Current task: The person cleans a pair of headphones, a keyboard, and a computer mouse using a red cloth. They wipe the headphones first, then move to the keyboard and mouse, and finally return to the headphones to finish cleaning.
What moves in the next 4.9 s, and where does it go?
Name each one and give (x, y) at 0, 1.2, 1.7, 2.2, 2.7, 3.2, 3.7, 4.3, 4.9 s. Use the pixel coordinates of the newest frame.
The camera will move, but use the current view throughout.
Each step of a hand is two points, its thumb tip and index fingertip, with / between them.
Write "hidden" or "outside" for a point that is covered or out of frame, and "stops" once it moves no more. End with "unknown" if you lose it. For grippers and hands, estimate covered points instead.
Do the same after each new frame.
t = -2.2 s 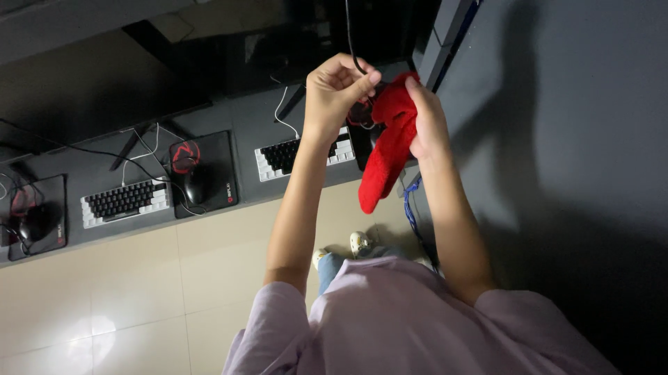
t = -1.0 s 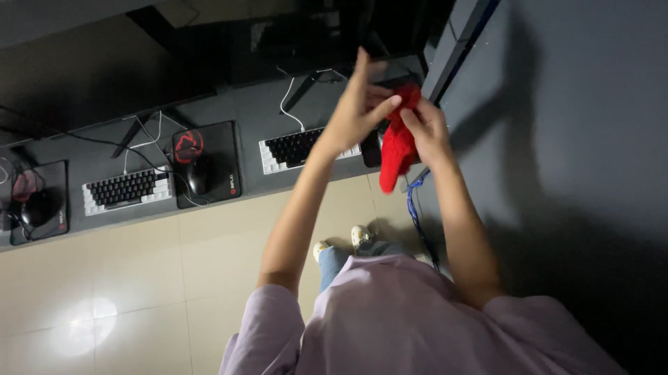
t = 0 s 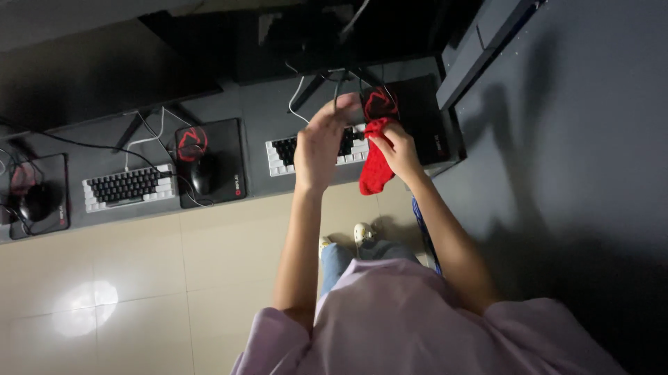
red cloth: (377, 158) (367, 165) (361, 169) (355, 148) (353, 151) (358, 156) (359, 156) (350, 175) (386, 144)
black cable: (338, 92) (360, 110) (350, 115) (347, 120) (400, 132) (412, 124) (395, 140) (364, 84) outside
left hand: (311, 120)/(345, 106) (351, 144)/(350, 138) (351, 155)/(350, 149) (344, 153)/(342, 148) (341, 127)/(350, 128) (358, 134)/(359, 133) (345, 153)/(346, 149) (330, 152)/(320, 134) (384, 148)/(371, 117)
right hand: (372, 137)/(373, 129) (379, 155)/(375, 140) (375, 146)/(362, 143) (363, 103)/(352, 106) (366, 102)/(344, 107) (362, 105)/(345, 111) (360, 93)/(357, 100) (372, 135)/(356, 134) (387, 134)/(387, 105)

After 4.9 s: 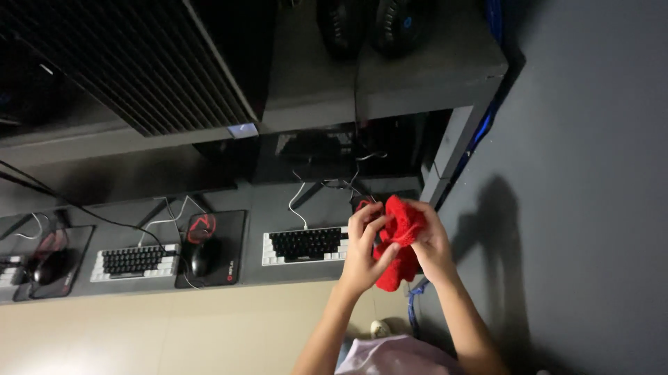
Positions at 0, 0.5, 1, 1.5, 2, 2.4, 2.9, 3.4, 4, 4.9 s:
red cloth: (400, 240) (407, 209) (418, 171) (399, 157) (416, 169) (412, 262) (461, 260) (448, 273) (437, 260) (439, 291)
black headphones: (374, 23) (374, 23) (374, 23) (405, 4) (490, 39) (470, 154) (449, 229) (435, 219) (431, 228) (439, 276)
left hand: (398, 244)/(389, 216) (407, 171)/(406, 161) (488, 53)/(478, 29) (416, 33)/outside (480, 82)/(472, 36) (460, 159)/(458, 122) (441, 215)/(441, 196) (433, 237)/(443, 232) (434, 284)/(429, 262) (409, 326)/(429, 289)
right hand: (401, 231)/(403, 206) (407, 215)/(432, 184) (398, 187)/(407, 166) (421, 133)/(427, 115) (424, 150)/(426, 137) (419, 247)/(422, 235) (443, 279)/(455, 266) (440, 260)/(456, 242) (431, 267)/(431, 260) (466, 236)/(452, 229)

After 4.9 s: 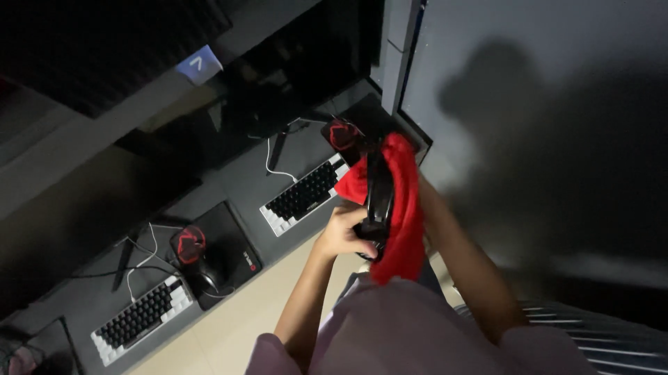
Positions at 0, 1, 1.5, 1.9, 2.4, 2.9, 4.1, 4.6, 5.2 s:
red cloth: (401, 208) (418, 195) (401, 185) (378, 171) (395, 197) (380, 212) (374, 214) (385, 220) (376, 217)
black headphones: (377, 200) (351, 151) (340, 136) (339, 149) (355, 173) (384, 168) (378, 159) (413, 199) (404, 176)
left hand: (376, 258)/(381, 215) (312, 168)/(302, 153) (360, 164)/(359, 145) (360, 160)/(355, 153) (355, 167)/(349, 159) (392, 192)/(364, 170) (357, 184)/(337, 173) (388, 223)/(381, 189) (358, 189)/(353, 161)
right hand: (402, 146)/(387, 146) (383, 169)/(378, 164) (373, 173)/(374, 164) (378, 159)/(376, 157) (389, 158)/(373, 156) (380, 169)/(355, 159) (376, 213)/(373, 196) (403, 187)/(386, 182) (374, 211)/(369, 190)

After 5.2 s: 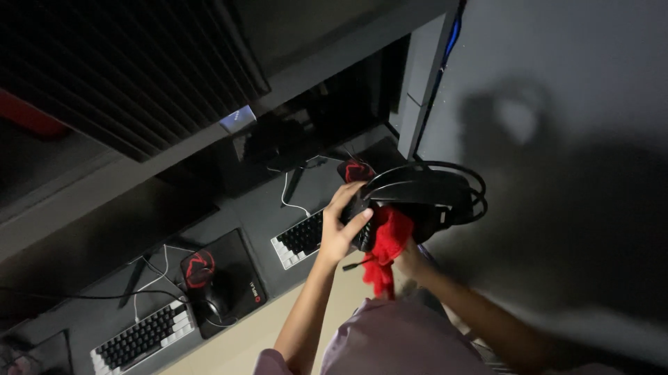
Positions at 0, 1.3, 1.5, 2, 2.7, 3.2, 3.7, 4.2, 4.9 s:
red cloth: (386, 245) (408, 240) (398, 236) (406, 268) (402, 246) (429, 220) (396, 225) (392, 224) (379, 251)
black headphones: (415, 203) (423, 199) (414, 189) (392, 224) (375, 193) (355, 188) (408, 181) (415, 187) (413, 218)
left hand: (371, 214)/(366, 188) (392, 229)/(383, 197) (378, 215)/(370, 190) (363, 214)/(379, 208) (331, 203)/(356, 197) (316, 201)/(330, 190) (373, 213)/(366, 196) (373, 206)/(365, 184) (371, 216)/(377, 186)
right hand: (385, 238)/(380, 218) (393, 248)/(390, 235) (381, 254)/(382, 235) (439, 218)/(408, 209) (437, 208)/(410, 199) (456, 219)/(427, 205) (392, 209)/(381, 204) (380, 228)/(374, 223) (392, 218)/(382, 208)

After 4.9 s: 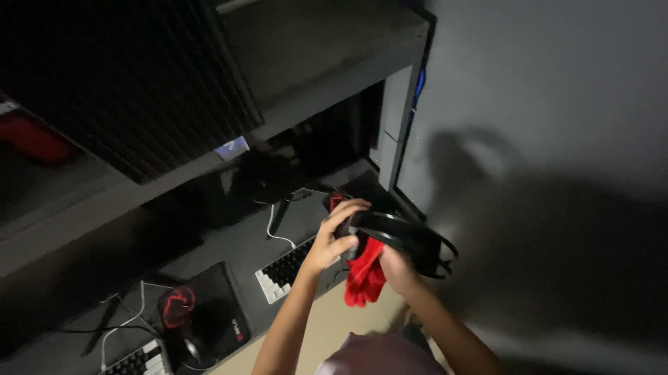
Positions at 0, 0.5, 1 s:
red cloth: (365, 273) (365, 256) (364, 243)
black headphones: (399, 240) (392, 218) (384, 204)
left hand: (358, 237)/(364, 208) (360, 233)/(358, 199) (349, 209)/(347, 192)
right hand: (377, 240)/(368, 230) (376, 231)/(366, 216) (358, 236)/(353, 226)

